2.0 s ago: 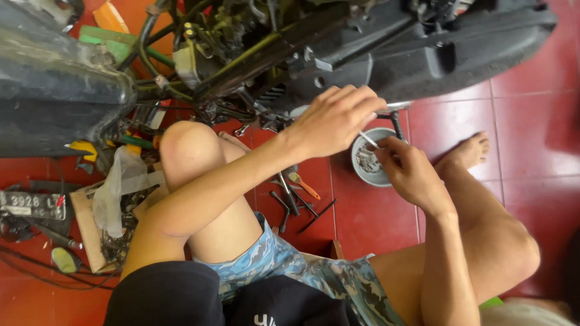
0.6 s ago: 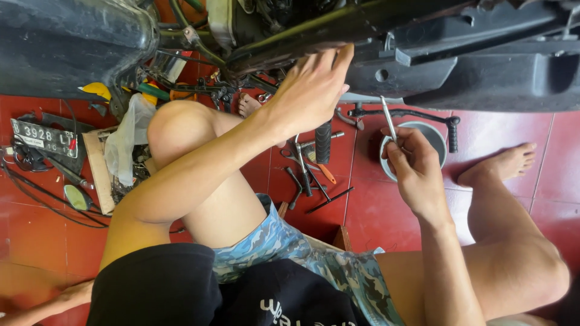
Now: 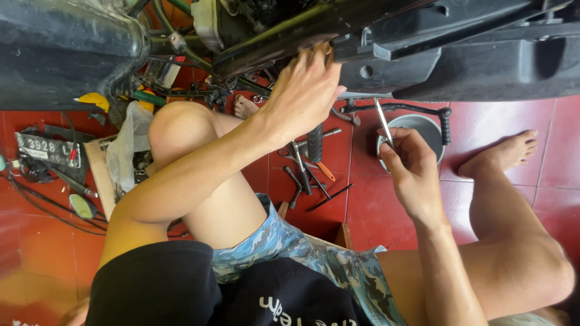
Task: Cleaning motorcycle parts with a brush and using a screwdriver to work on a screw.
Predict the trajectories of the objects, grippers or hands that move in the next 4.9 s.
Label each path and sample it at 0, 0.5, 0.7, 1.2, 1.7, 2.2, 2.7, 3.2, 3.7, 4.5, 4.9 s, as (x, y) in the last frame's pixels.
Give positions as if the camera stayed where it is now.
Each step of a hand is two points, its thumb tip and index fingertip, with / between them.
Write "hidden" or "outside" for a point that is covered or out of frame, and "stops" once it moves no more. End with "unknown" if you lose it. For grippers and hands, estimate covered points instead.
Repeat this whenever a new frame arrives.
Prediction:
screwdriver with silver shaft: (387, 132) (500, 113) (533, 109) (541, 96) (537, 95) (531, 92) (527, 92) (523, 93) (534, 104) (525, 130) (538, 130)
left hand: (341, 88)/(339, 48) (436, 114)/(477, 79) (493, 85)/(549, 44) (532, 63)/outside (526, 61)/outside (520, 58)/(576, 7) (519, 60)/(576, 8) (519, 61)/(576, 14) (521, 94)/(548, 101) (551, 90)/(549, 97) (544, 106)/(563, 107)
right hand: (383, 145)/(381, 137) (492, 128)/(498, 118) (531, 128)/(529, 122) (541, 118)/(532, 113) (538, 115)/(522, 110) (533, 112)/(512, 105) (530, 110)/(502, 101) (526, 110)/(498, 98) (536, 110)/(509, 107) (527, 153)/(489, 146) (540, 148)/(512, 146)

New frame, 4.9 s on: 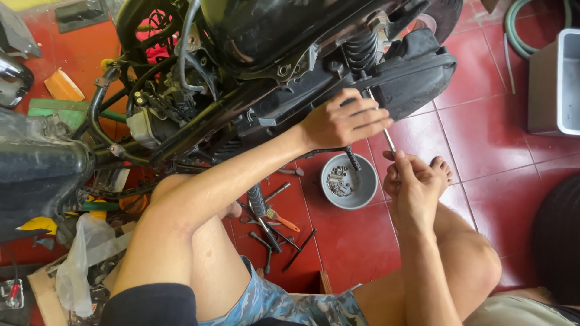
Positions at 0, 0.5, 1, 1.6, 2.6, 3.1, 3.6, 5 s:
left hand: (379, 125)/(390, 123) (387, 133)/(395, 132) (389, 132)/(387, 132) (385, 132)/(388, 134) (386, 134)/(389, 133) (386, 127)/(383, 133) (388, 134)/(389, 135) (389, 134)/(389, 135)
right hand: (400, 152)/(387, 155) (391, 152)/(383, 158) (389, 155)/(384, 161) (392, 151)/(391, 153) (385, 155)/(384, 153) (383, 156)/(384, 156) (386, 152)/(388, 149) (385, 150)/(388, 150)

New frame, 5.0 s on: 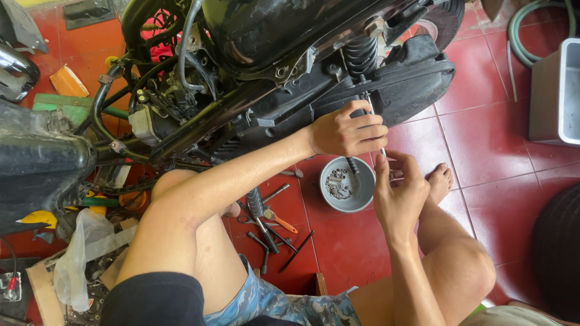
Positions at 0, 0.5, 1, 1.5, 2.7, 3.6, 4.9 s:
screwdriver with silver shaft: (382, 151) (382, 151) (373, 152) (373, 144) (380, 143) (405, 173) (468, 109)
left hand: (387, 138)/(387, 139) (387, 139)/(388, 140) (387, 138)/(379, 139) (369, 132)/(389, 117) (364, 97)/(371, 97) (372, 180)/(377, 181) (428, 113)/(448, 56)
right hand: (382, 153)/(386, 154) (384, 156)/(389, 156) (380, 155)/(374, 158) (374, 153)/(375, 157) (375, 166)/(373, 159) (377, 177)/(383, 176) (476, 124)/(469, 109)

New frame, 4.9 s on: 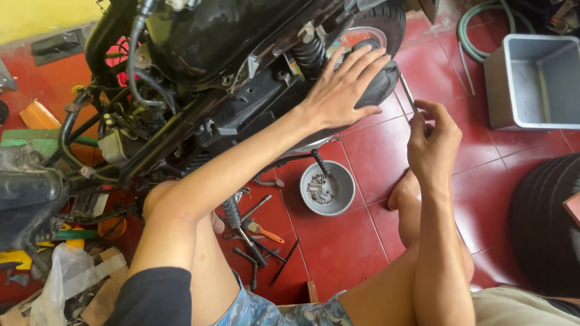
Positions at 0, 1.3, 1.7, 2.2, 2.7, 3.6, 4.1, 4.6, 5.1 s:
screwdriver with silver shaft: (412, 103) (404, 103) (404, 103) (403, 102) (404, 94) (406, 99) stops
left hand: (381, 111)/(388, 58) (385, 101)/(397, 60) (387, 99)/(397, 58) stops
right hand: (421, 116)/(413, 103) (412, 114)/(403, 103) (413, 113)/(403, 104) (410, 110)/(402, 105) (408, 104)/(396, 105) (415, 111)/(405, 114) (421, 108)/(417, 107) (412, 112)/(398, 120) (415, 111)/(414, 113)

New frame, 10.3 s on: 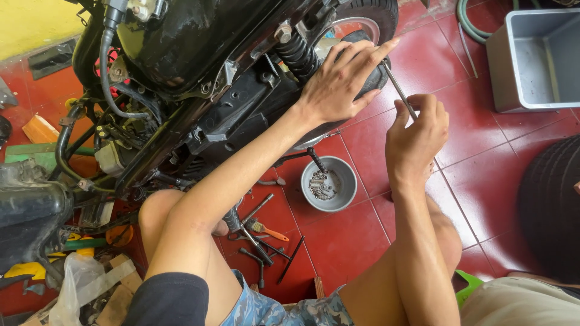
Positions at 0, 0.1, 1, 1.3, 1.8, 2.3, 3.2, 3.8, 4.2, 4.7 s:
screwdriver with silver shaft: (403, 97) (399, 92) (402, 95) (401, 96) (399, 95) (400, 94) (412, 81) (403, 65) (409, 67) (361, 149)
right hand: (403, 102)/(409, 104) (405, 97)/(410, 105) (407, 101)/(407, 105) (404, 104)/(405, 103) (403, 102)/(402, 102) (404, 100)/(402, 97) (394, 84)/(394, 80) (385, 63)/(383, 70) (394, 69)/(392, 77) (352, 156)/(350, 156)

